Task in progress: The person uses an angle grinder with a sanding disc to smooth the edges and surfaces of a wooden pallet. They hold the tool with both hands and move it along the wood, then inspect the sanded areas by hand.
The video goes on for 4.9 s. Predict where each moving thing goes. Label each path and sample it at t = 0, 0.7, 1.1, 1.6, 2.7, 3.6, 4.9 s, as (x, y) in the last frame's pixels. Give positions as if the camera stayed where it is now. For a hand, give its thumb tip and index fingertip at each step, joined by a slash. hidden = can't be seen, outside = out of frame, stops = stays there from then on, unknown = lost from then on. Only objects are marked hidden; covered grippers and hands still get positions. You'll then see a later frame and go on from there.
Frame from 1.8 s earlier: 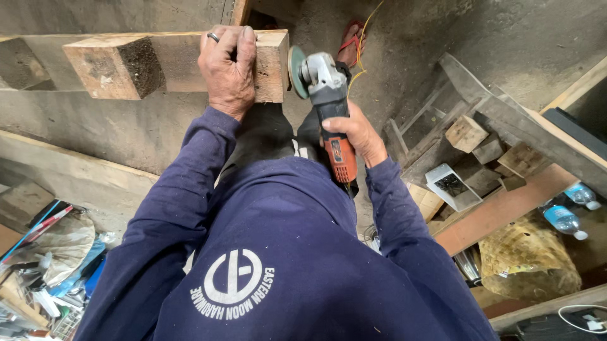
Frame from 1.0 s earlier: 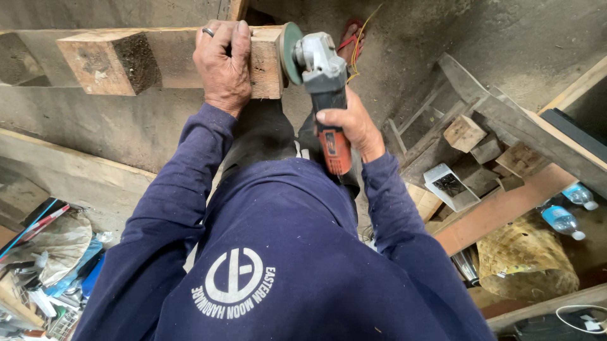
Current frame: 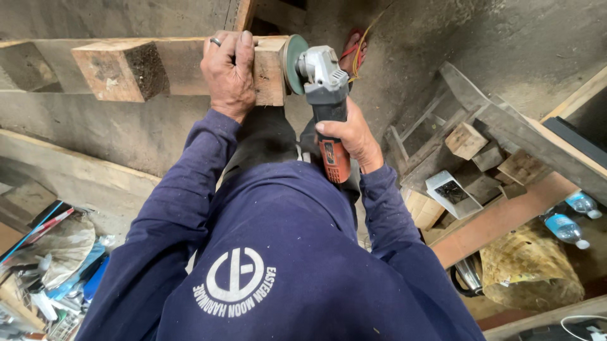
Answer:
orange and black angle grinder: (328, 107) (329, 110) (330, 128) (326, 138) (327, 130) (331, 113) (330, 126)
right hand: (321, 127)/(319, 99) (321, 129)/(320, 103) (325, 140)/(322, 113) (322, 157)/(319, 134) (322, 146)/(318, 123) (325, 127)/(324, 101) (328, 142)/(323, 119)

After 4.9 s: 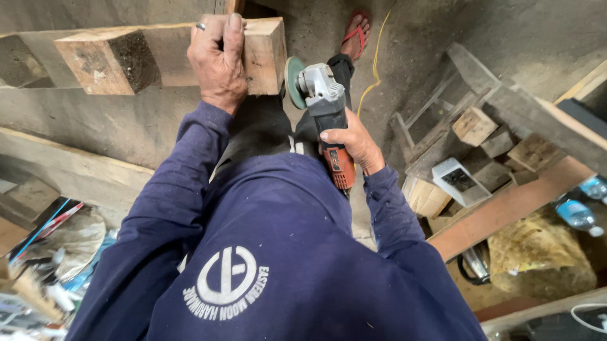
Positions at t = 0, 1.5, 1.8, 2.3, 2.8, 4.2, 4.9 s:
orange and black angle grinder: (328, 118) (330, 112) (328, 117) (328, 95) (326, 113) (278, 113) (202, 117)
wooden pallet plank with blocks: (116, 61) (93, 80) (97, 86) (100, 78) (102, 83) (34, 111) (40, 128)
left hand: (235, 20)/(239, 30) (224, 17)/(233, 28) (222, 20)/(229, 26) (223, 18)/(232, 28) (224, 20)/(233, 32) (146, 86)/(100, 59) (106, 46)/(110, 57)
right hand: (327, 135)/(321, 110) (327, 134)/(323, 106) (323, 135)/(320, 103) (326, 117)/(321, 95) (323, 131)/(319, 107) (271, 144)/(273, 118) (197, 152)/(207, 121)

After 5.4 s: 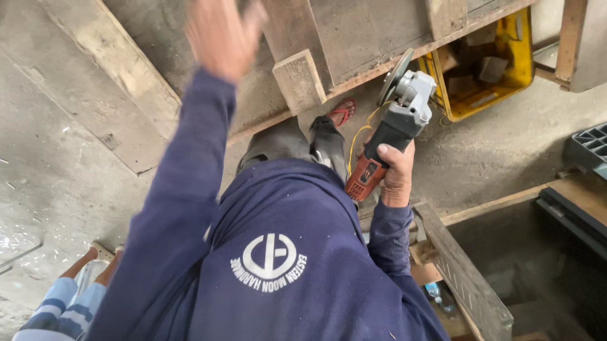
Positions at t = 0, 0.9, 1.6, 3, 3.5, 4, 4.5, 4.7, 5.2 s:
orange and black angle grinder: (395, 130) (419, 173) (384, 159) (390, 155) (397, 154) (397, 154) (392, 156) (396, 151) (391, 149)
wooden pallet plank with blocks: (287, 24) (342, 1) outside outside outside outside outside outside outside
right hand: (383, 148)/(379, 132) (411, 181)/(405, 169) (379, 165)/(372, 156) (385, 163)/(379, 153) (393, 163)/(385, 149) (394, 159)/(388, 147) (392, 163)/(383, 152) (395, 158)/(384, 150) (393, 153)/(380, 146)

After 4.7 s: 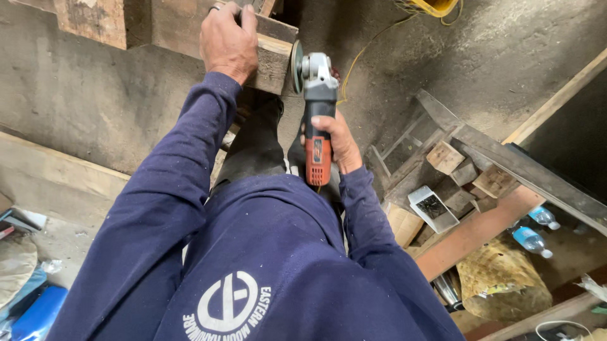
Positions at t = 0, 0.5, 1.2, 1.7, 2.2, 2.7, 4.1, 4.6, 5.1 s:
orange and black angle grinder: (319, 112) (316, 111) (318, 99) (317, 116) (312, 129) (317, 115) (308, 132) (310, 127) (311, 120)
wooden pallet plank with blocks: (106, 19) (104, 24) (107, 26) (110, 27) (108, 33) (111, 29) hidden (104, 21) (104, 20)
left hand: (248, 5)/(242, 22) (246, 4)/(241, 20) (245, 7)/(240, 27) (248, 6)/(240, 21) (243, 10)/(231, 25) (242, 26)/(236, 36) unknown
right hand: (317, 121)/(311, 116) (316, 115)/(307, 114) (315, 113)/(307, 110) (315, 122)/(308, 115) (309, 137)/(303, 129) (311, 141)/(302, 129) (300, 147)/(299, 127) (303, 139)/(302, 121) (302, 137)/(301, 118)

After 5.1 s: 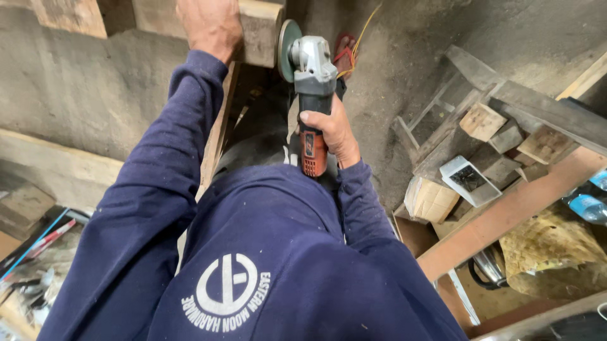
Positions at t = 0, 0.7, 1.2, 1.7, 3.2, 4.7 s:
orange and black angle grinder: (314, 98) (311, 106) (314, 115) (318, 101) (320, 80) (318, 83)
right hand: (305, 117)/(304, 97) (303, 126)/(301, 99) (304, 129)/(305, 101) (308, 123)/(310, 96) (314, 100)/(313, 76) (311, 102)/(312, 82)

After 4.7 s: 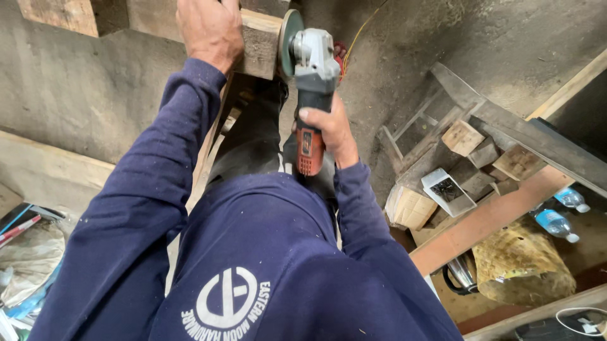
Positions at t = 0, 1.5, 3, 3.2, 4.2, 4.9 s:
orange and black angle grinder: (314, 93) (315, 104) (302, 118) (301, 121) (335, 129) outside
wooden pallet plank with blocks: (83, 14) (80, 13) (76, 8) (76, 5) hidden outside
left hand: outside/(219, 10) outside/(221, 8) (218, 6)/(217, 15) (222, 0)/(217, 13) unknown
right hand: (306, 112)/(307, 91) (314, 115)/(304, 109) (293, 134)/(293, 116) (294, 140)/(291, 121) (322, 145)/(335, 120) outside

